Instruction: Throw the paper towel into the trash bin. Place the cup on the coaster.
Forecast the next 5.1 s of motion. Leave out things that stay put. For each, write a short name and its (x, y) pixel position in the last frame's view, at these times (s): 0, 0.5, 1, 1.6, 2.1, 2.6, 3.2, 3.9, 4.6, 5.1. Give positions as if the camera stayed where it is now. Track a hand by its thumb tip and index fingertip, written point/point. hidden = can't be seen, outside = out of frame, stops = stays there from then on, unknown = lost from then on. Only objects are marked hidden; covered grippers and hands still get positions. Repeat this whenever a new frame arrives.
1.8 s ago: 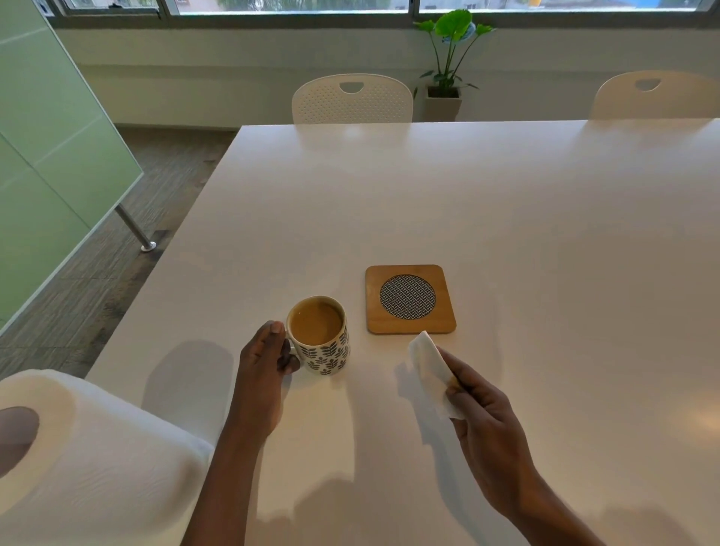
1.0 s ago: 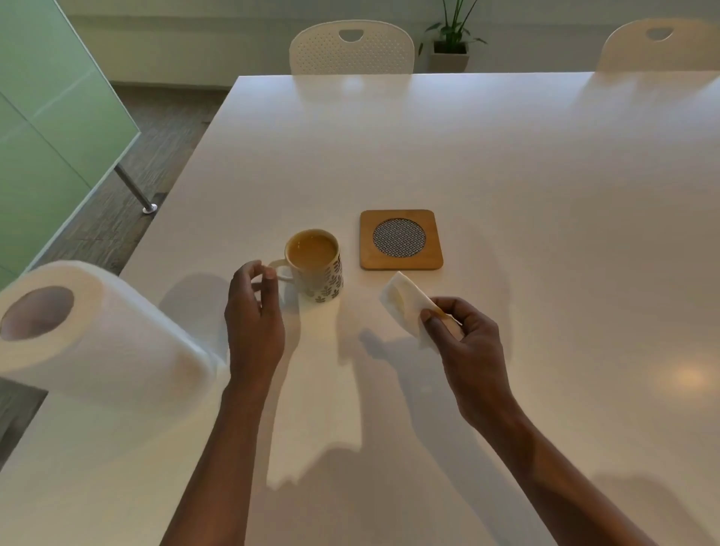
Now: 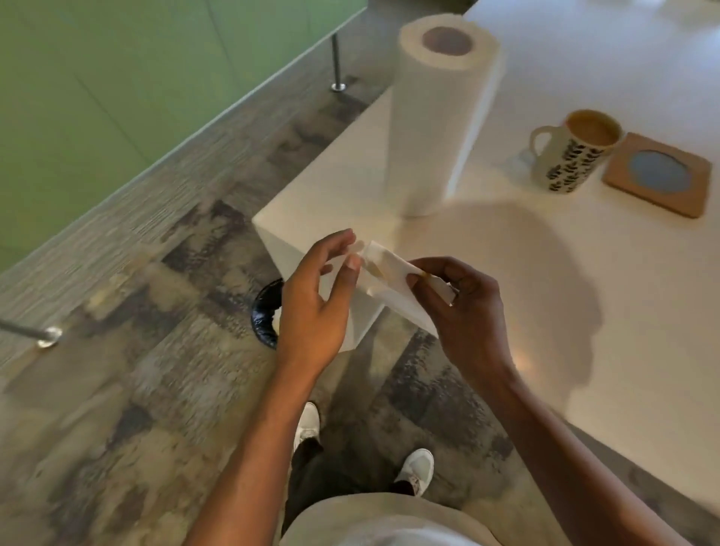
folded stained paper towel: (396, 285) (251, 306) (287, 328) (279, 332) stops
square wooden coaster with mesh center: (659, 173) (659, 173) (659, 173) (659, 173) (659, 173) (659, 173) (659, 173) (659, 173) (642, 167) (653, 184)
left hand: (349, 253)/(352, 231) (185, 306)/(187, 296) (223, 330)/(226, 321) (236, 326)/(239, 314) (227, 319)/(224, 303) (181, 241)/(155, 203) (579, 225)/(582, 157) (692, 140)/(680, 92) (612, 152)/(593, 144) (612, 166)/(602, 154)
right hand: (413, 281)/(405, 266) (211, 290)/(210, 285) (265, 312)/(263, 305) (272, 304)/(270, 307) (245, 306)/(246, 287) (189, 261)/(179, 220) outside/(696, 192) outside (685, 168)/(706, 175) (699, 188)/(709, 196)

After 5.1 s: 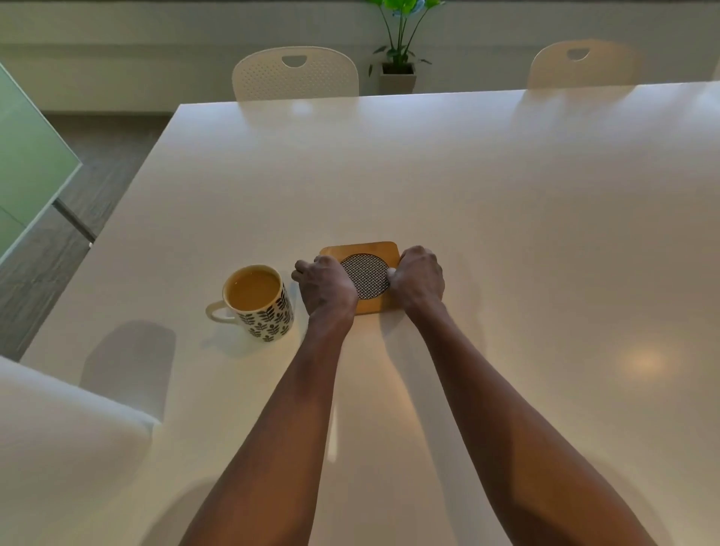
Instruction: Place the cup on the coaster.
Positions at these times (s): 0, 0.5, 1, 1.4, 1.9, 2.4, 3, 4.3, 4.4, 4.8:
white mug with black leaf pattern: (259, 303) (259, 303) (259, 303) (259, 303) (259, 303) (259, 303) (259, 303) (263, 302) (266, 307) (280, 341)
square wooden coaster with mesh center: (364, 276) (377, 316) (360, 369) (322, 409) (308, 425) stops
left hand: (328, 278)/(316, 268) (336, 320)/(325, 307) (318, 381)/(303, 362) (267, 426)/(263, 408) (253, 438)/(249, 419) (250, 403)/(221, 372) (231, 324)/(183, 293) (215, 310)/(215, 297) (214, 315)/(215, 299) (226, 350)/(229, 333)
right hand: (393, 267)/(405, 266) (410, 310)/(424, 307) (394, 364)/(410, 356) (360, 401)/(376, 393) (345, 417)/(363, 405) (330, 397)/(354, 366) (259, 338)/(293, 266) (269, 329)/(281, 267) (272, 333)/(284, 269) (283, 373)/(298, 297)

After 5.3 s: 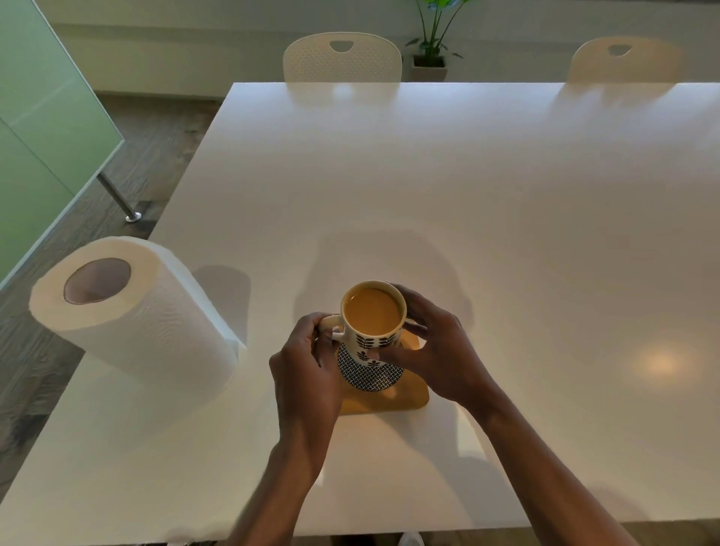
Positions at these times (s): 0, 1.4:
white mug with black leaf pattern: (372, 323) (375, 340)
left hand: (331, 324)/(333, 313) (323, 347)/(336, 328)
right hand: (371, 352)/(383, 285) (372, 367)/(389, 305)

